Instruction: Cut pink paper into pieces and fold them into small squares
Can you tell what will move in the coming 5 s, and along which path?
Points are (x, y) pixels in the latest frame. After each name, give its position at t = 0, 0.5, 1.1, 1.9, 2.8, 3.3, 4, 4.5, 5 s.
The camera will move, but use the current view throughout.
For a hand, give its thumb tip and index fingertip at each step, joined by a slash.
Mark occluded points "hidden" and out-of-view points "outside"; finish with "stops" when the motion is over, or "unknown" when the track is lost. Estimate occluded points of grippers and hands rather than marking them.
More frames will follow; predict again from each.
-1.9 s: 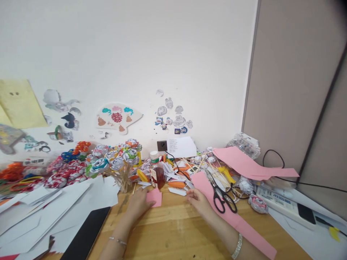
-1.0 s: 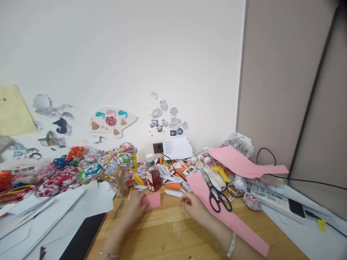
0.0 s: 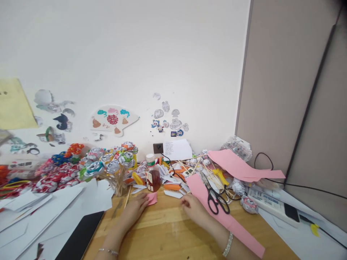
small pink paper rectangle: (151, 198) (147, 194) (154, 204) (173, 215) (176, 217) (177, 219) (176, 220) (177, 220) (179, 217)
left hand: (150, 201)/(152, 198) (143, 193)/(145, 196) (156, 194)/(159, 195) (180, 216)/(180, 211) (181, 210)/(182, 217) (182, 211)/(183, 216) (182, 212)/(181, 216) (182, 211)/(181, 216) (183, 216)/(181, 220)
right hand: (187, 207)/(181, 207) (188, 207)/(181, 206) (182, 209)/(175, 193) (177, 214)/(178, 213) (179, 204)/(182, 207) (180, 203)/(182, 207) (180, 201)/(180, 207) (181, 201)/(181, 207) (182, 200)/(183, 202)

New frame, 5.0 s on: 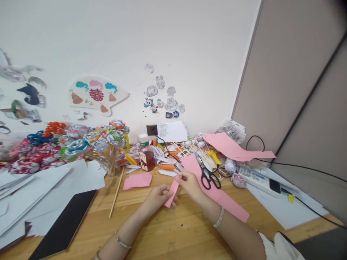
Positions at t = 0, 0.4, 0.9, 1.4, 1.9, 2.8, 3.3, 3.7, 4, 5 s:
small pink paper rectangle: (172, 192) (174, 189) (172, 186) (173, 187) (164, 177) (162, 179) (159, 184) (158, 188) (157, 190) (160, 188)
left hand: (176, 191)/(174, 195) (176, 194)/(172, 196) (174, 189)/(171, 192) (175, 194)/(172, 195) (168, 182)/(166, 184) (170, 183)/(167, 183) (164, 179)/(163, 180) (156, 175)/(157, 178) stops
right hand: (176, 178)/(176, 179) (177, 176)/(177, 177) (170, 183)/(176, 187) (177, 173)/(179, 183) (170, 184)/(174, 195) (168, 187)/(173, 196) (166, 191)/(173, 201) (165, 195)/(171, 204) (164, 195)/(171, 204) (164, 199)/(166, 202)

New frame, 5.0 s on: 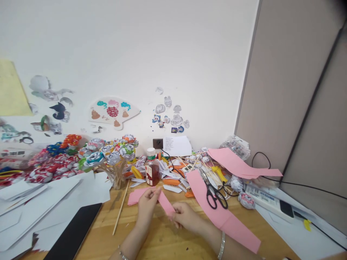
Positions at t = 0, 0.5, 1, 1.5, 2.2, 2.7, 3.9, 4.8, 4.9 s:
small pink paper rectangle: (165, 204) (171, 199) (169, 196) (178, 201) (168, 197) (172, 196) (174, 195) (171, 197) (171, 199)
left hand: (162, 188)/(161, 193) (171, 195)/(172, 196) (171, 195)/(169, 193) (178, 210)/(179, 205) (174, 200)/(175, 199) (178, 208)/(178, 208) (179, 210)/(179, 208) (172, 194)/(171, 196) (167, 192)/(161, 183)
right hand: (170, 217)/(171, 221) (172, 205)/(174, 215) (178, 195)/(177, 200) (181, 198)/(179, 189) (175, 211)/(172, 212) (176, 209)/(176, 208) (178, 204)/(177, 201) (179, 201)/(179, 202) (181, 199)/(179, 202)

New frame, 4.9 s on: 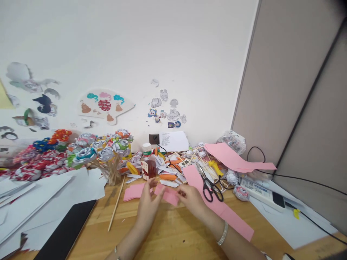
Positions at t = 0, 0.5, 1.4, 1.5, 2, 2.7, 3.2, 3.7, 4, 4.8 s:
small pink paper rectangle: (168, 194) (170, 204) (177, 212) (177, 212) (178, 211) (177, 218) (177, 216) (175, 209) stops
left hand: (164, 187)/(157, 178) (169, 191)/(168, 197) (172, 195)/(171, 203) (172, 195)/(171, 203) (174, 198)/(170, 208) (176, 200)/(173, 210) (176, 199)/(173, 210) (172, 195)/(173, 199) (171, 194)/(169, 202) (173, 195)/(172, 203)
right hand: (177, 194)/(175, 197) (176, 190)/(176, 188) (177, 194)/(173, 193) (177, 194)/(173, 193) (177, 194)/(173, 194) (175, 197)/(172, 198) (176, 195)/(174, 197) (174, 197)/(179, 202) (175, 195)/(172, 198) (175, 194)/(169, 191)

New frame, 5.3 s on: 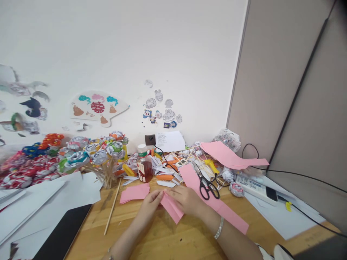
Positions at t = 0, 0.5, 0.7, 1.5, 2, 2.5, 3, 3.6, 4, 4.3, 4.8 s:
small pink paper rectangle: (172, 206) (173, 207) (175, 210) (177, 212) (177, 212) (177, 211) (176, 210) (173, 213) (173, 216) (172, 210) (164, 187)
left hand: (166, 191)/(167, 197) (169, 193)/(169, 199) (170, 196)/(170, 203) (169, 195)/(169, 202) (170, 196)/(169, 203) (169, 196)/(166, 206) (168, 196)/(167, 202) (169, 195)/(164, 206) (169, 197)/(163, 209) (169, 196)/(165, 205) (166, 192)/(165, 202)
right hand: (173, 197)/(163, 190) (171, 195)/(165, 192) (170, 194)/(170, 198) (171, 194)/(171, 196) (171, 196)/(171, 197) (172, 197)/(168, 199) (171, 195)/(170, 198) (170, 196)/(170, 200) (171, 199)/(176, 206) (173, 193)/(179, 202) (173, 194)/(167, 191)

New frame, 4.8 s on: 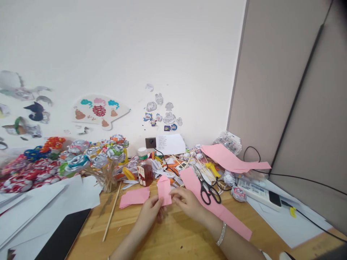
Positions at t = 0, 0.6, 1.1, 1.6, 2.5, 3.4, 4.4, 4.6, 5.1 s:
small pink paper rectangle: (164, 191) (167, 194) (168, 195) (168, 194) (168, 195) (168, 195) (166, 201) (169, 206) (172, 211)
left hand: (166, 197)/(165, 207) (170, 200)/(169, 206) (174, 204)/(170, 208) (174, 204)/(172, 207) (174, 204)/(175, 211) (174, 205)/(172, 212) (163, 197)/(163, 199) (166, 196)/(164, 203) (168, 199)/(166, 206)
right hand: (174, 198)/(168, 195) (169, 203)/(168, 204) (173, 202)/(173, 196) (170, 203)/(171, 199) (170, 203)/(172, 205) (170, 198)/(174, 206) (170, 201)/(170, 207) (172, 200)/(169, 202) (172, 200)/(166, 194)

